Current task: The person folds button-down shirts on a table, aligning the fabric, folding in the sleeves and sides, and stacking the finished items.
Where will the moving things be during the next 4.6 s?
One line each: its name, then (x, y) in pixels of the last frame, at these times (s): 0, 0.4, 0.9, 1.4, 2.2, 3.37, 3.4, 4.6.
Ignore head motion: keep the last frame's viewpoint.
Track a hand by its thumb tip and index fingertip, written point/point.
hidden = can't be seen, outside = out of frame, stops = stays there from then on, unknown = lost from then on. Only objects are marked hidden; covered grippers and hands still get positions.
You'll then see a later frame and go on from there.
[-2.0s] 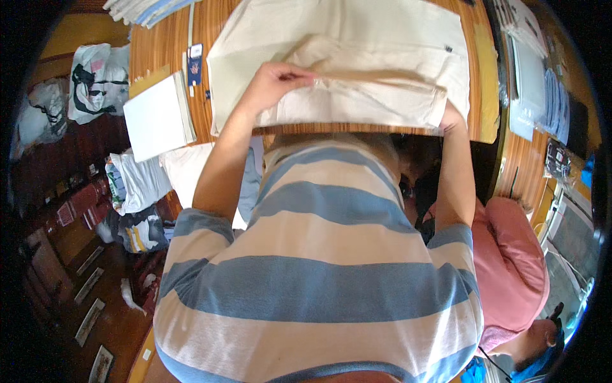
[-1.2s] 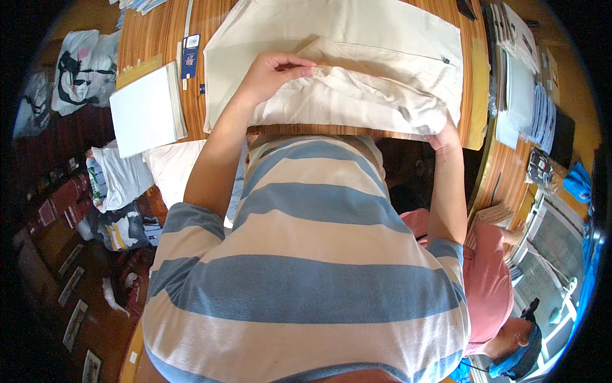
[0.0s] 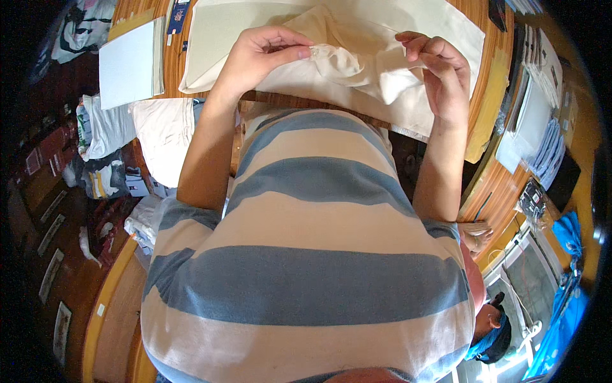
cream long-sleeved shirt: (339, 43) (329, 35) (312, 35) (314, 28) (367, 36) (325, 19) stops
red-handled thread snips: hidden hidden hidden hidden (498, 16) (323, 43) (322, 41) (319, 45)
left hand: (304, 55)/(308, 47) (296, 57)/(302, 48) (291, 47)/(300, 39) (303, 55)/(306, 50) (277, 49)/(276, 44) (304, 43)/(307, 36) (304, 43)/(307, 36) (309, 45)/(312, 40)
right hand: (424, 58)/(420, 62) (339, 53)/(336, 40) (309, 54)/(308, 45) (313, 46)/(309, 48) (501, 51)/(502, 53) (334, 38)/(323, 63) (335, 37)/(323, 62) (323, 38)/(318, 57)

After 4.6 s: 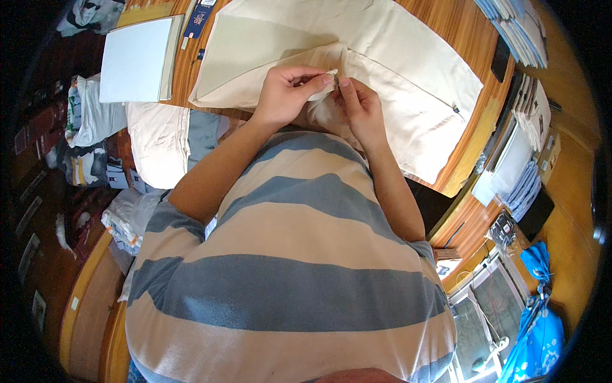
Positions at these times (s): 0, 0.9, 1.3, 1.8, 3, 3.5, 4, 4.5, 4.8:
cream long-sleeved shirt: (344, 57) (342, 61) (341, 60) (341, 61) (342, 66) (349, 63) (349, 71) (341, 57) (345, 57)
red-handled thread snips: (338, 86) (346, 98) (358, 85) (348, 90) (340, 100) (340, 101) (442, 72) (502, 65) (502, 65)
left hand: (326, 81)/(329, 75) (324, 83)/(326, 76) (319, 86)/(320, 78) (319, 89)/(321, 87) (328, 96)/(332, 92) (326, 96)/(327, 94) (303, 92)/(303, 92) (315, 87)/(317, 89) (323, 89)/(320, 84)
right hand: (341, 78)/(331, 93) (350, 80)/(336, 95) (342, 83)/(338, 93) (352, 85)/(341, 104) (340, 96)/(335, 112) (339, 103)/(331, 116) (495, 65)/(498, 73) (360, 87)/(349, 69) (341, 87)/(340, 76)

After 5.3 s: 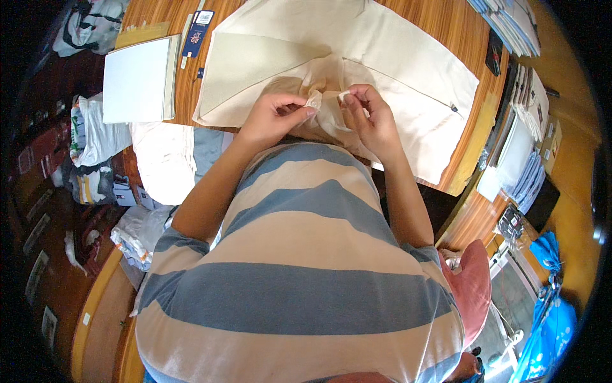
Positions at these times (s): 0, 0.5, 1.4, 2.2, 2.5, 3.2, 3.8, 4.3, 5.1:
cream long-sleeved shirt: (339, 67) (335, 65) (339, 69) (341, 70) (340, 70) (332, 74) (321, 66) (340, 79) (334, 78)
left hand: (311, 114)/(310, 111) (306, 100)/(310, 100) (309, 103)/(307, 98) (314, 104)/(313, 96) (307, 102)/(307, 98) (258, 122)/(262, 79) (211, 103)/(219, 78) (201, 116)/(222, 86) (214, 29)/(208, 27)
right hand: (346, 99)/(345, 96) (322, 103)/(318, 96) (321, 101)/(323, 94) (328, 97)/(319, 102) (319, 97)/(317, 96) (352, 81)/(365, 47) outside (395, 145)/(393, 136) (453, 125)/(460, 118)

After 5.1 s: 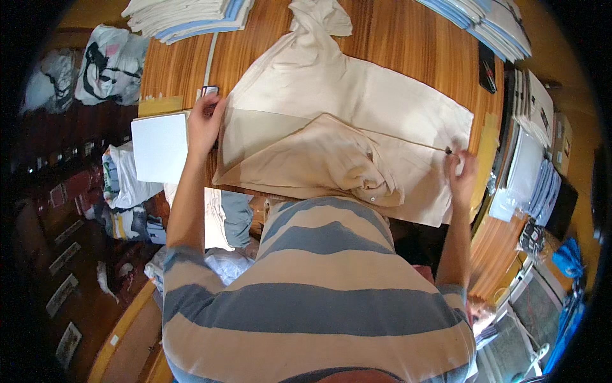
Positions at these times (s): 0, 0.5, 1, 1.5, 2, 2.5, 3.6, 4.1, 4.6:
cream long-sleeved shirt: (335, 134) (326, 136) (327, 159) (321, 148) (326, 147) (326, 148) (327, 151) (349, 168) (344, 180)
left hand: (223, 102)/(217, 98) (241, 74)/(241, 84) (253, 157)/(246, 126) (267, 161)/(260, 126) (265, 159)/(257, 123) (262, 154)/(258, 124) (259, 144)/(254, 115) (249, 158)/(252, 147) (270, 174)/(287, 140)
right hand: (454, 159)/(460, 150) (473, 139)/(479, 137) (404, 104)/(415, 89) (383, 53)/(366, 41) (357, 41)/(381, 34) (380, 58)/(381, 54) (361, 70)/(367, 59) (461, 154)/(454, 148) (377, 251)/(395, 241)

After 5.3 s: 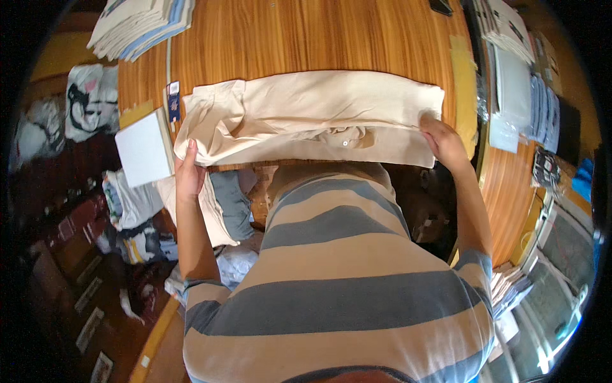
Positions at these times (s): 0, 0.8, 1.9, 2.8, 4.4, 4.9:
cream long-sleeved shirt: (311, 115) (315, 118) (327, 124) (326, 88) (308, 82) (253, 121)
left hand: (190, 142)/(194, 129) (235, 172)/(228, 141) (264, 133)/(258, 107) (287, 126)/(281, 118) (296, 169)/(292, 152) (246, 171)/(244, 141)
right hand: (427, 138)/(428, 129) (424, 130)/(427, 125) (415, 123)/(423, 102) (442, 119)/(442, 114) (325, 153)/(329, 141) (308, 149)/(313, 136)

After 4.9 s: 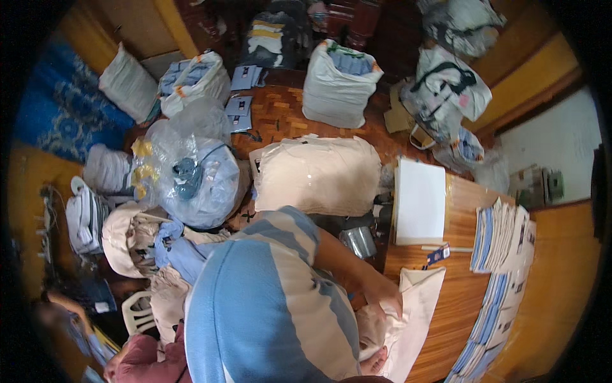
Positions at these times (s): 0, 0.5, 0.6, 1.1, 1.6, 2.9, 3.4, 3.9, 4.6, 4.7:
cream long-sleeved shirt: (409, 326) (409, 330) (411, 329) (405, 335) (404, 338) (400, 338) (403, 343) (403, 353) (412, 347) (402, 340)
left hand: (384, 320)/(400, 317) (367, 330)/(397, 335) (376, 319)/(405, 326) (394, 305)/(408, 306) (396, 308)/(414, 308) (414, 303)/(429, 303) (385, 365)/(383, 359) (399, 359)/(395, 354) (389, 377)/(387, 371) (413, 349)/(406, 346)
right hand: (380, 351)/(381, 346) (399, 369)/(404, 361) (409, 379)/(416, 370) (403, 367)/(400, 370) (418, 350)/(418, 352) (382, 375)/(373, 378) (381, 367)/(379, 368) (384, 371)/(383, 370) (391, 350)/(399, 342) (388, 349)/(397, 341)

